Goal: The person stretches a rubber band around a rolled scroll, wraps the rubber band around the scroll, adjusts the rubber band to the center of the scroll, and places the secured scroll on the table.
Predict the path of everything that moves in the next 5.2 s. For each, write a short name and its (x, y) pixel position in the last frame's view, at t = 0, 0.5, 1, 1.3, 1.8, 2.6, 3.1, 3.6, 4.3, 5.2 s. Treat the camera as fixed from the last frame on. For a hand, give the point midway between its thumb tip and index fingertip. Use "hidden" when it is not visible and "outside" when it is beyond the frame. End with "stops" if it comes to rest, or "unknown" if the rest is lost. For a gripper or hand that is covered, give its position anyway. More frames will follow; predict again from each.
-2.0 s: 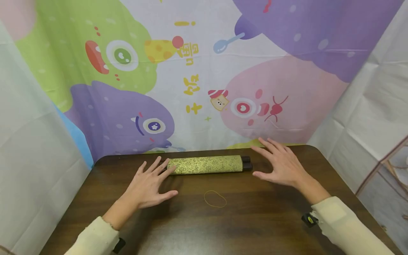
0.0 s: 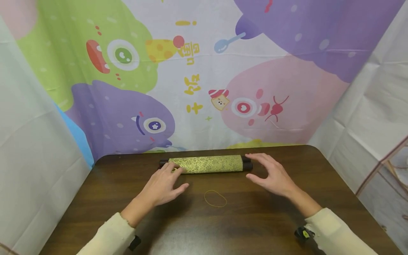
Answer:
left hand: (186, 176) (189, 179) (193, 182) (195, 183) (197, 185) (202, 189) (203, 190) (203, 191) (202, 192) (200, 188)
right hand: (242, 164) (240, 169) (238, 172) (237, 173) (235, 177) (232, 181) stops

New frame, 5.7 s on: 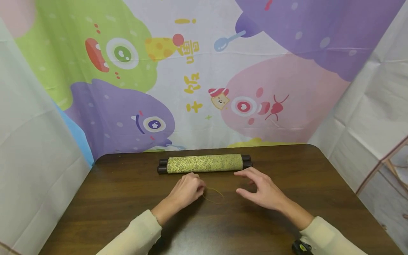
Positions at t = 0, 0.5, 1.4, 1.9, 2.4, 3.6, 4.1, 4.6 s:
yellow rubber band: (214, 195) (212, 193) (203, 177) (201, 175) (199, 175) stops
left hand: (202, 185) (201, 182) (195, 170) (193, 169) (192, 168) stops
right hand: (232, 180) (231, 179) (233, 173) (234, 171) (234, 169) (232, 178) stops

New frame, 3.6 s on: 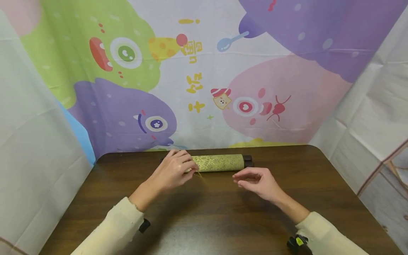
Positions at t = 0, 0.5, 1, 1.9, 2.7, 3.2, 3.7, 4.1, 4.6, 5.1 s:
yellow rubber band: (200, 175) (199, 177) (199, 176) (208, 177) (208, 179) (211, 180) (215, 180) (218, 181) stops
left hand: (196, 167) (194, 166) (195, 165) (202, 166) (205, 167) (208, 168) (211, 168) (213, 169) stops
right hand: (233, 178) (233, 175) (233, 175) (231, 174) (226, 175) (224, 175) (222, 175) (221, 176) (219, 177) (218, 178)

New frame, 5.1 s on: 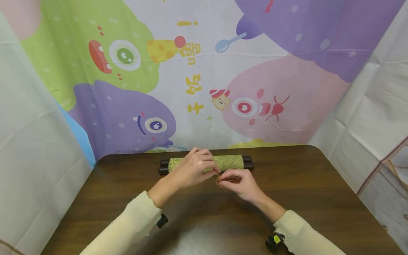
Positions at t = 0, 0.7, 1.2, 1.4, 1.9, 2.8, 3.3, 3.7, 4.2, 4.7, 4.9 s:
yellow rubber band: (219, 180) (219, 180) (219, 180) (220, 181) (221, 182) (218, 186) (217, 187) (218, 187) (218, 186) (220, 189) (220, 189)
right hand: (217, 179) (215, 182) (213, 183) (213, 182) (212, 184) (210, 194) (210, 196) (210, 193) stops

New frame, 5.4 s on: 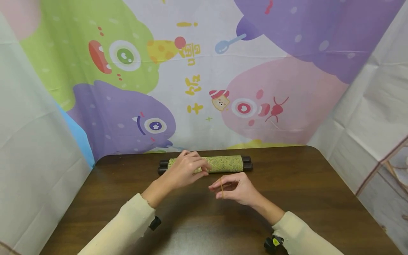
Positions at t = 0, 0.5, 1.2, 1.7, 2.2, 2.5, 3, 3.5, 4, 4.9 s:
yellow rubber band: (222, 188) (225, 187) (230, 186) (236, 185) (238, 185) (238, 183) (237, 181) (239, 180) (241, 177) (245, 176)
left hand: (206, 170) (201, 170) (190, 172) (185, 175) (182, 177) (183, 177) (184, 178) (183, 178) (182, 178) (181, 173)
right hand: (212, 188) (215, 186) (221, 186) (226, 186) (228, 186) (228, 183) (227, 179) (227, 177) (230, 177) (232, 175)

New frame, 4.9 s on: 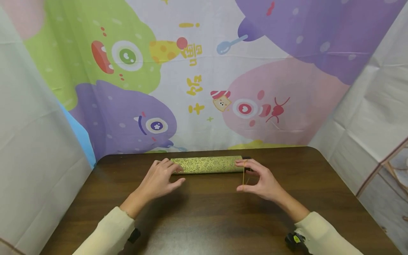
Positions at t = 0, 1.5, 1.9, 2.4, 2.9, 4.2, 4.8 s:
left hand: (182, 173) (180, 165) (181, 165) (182, 164) (182, 164) (188, 166) (187, 167)

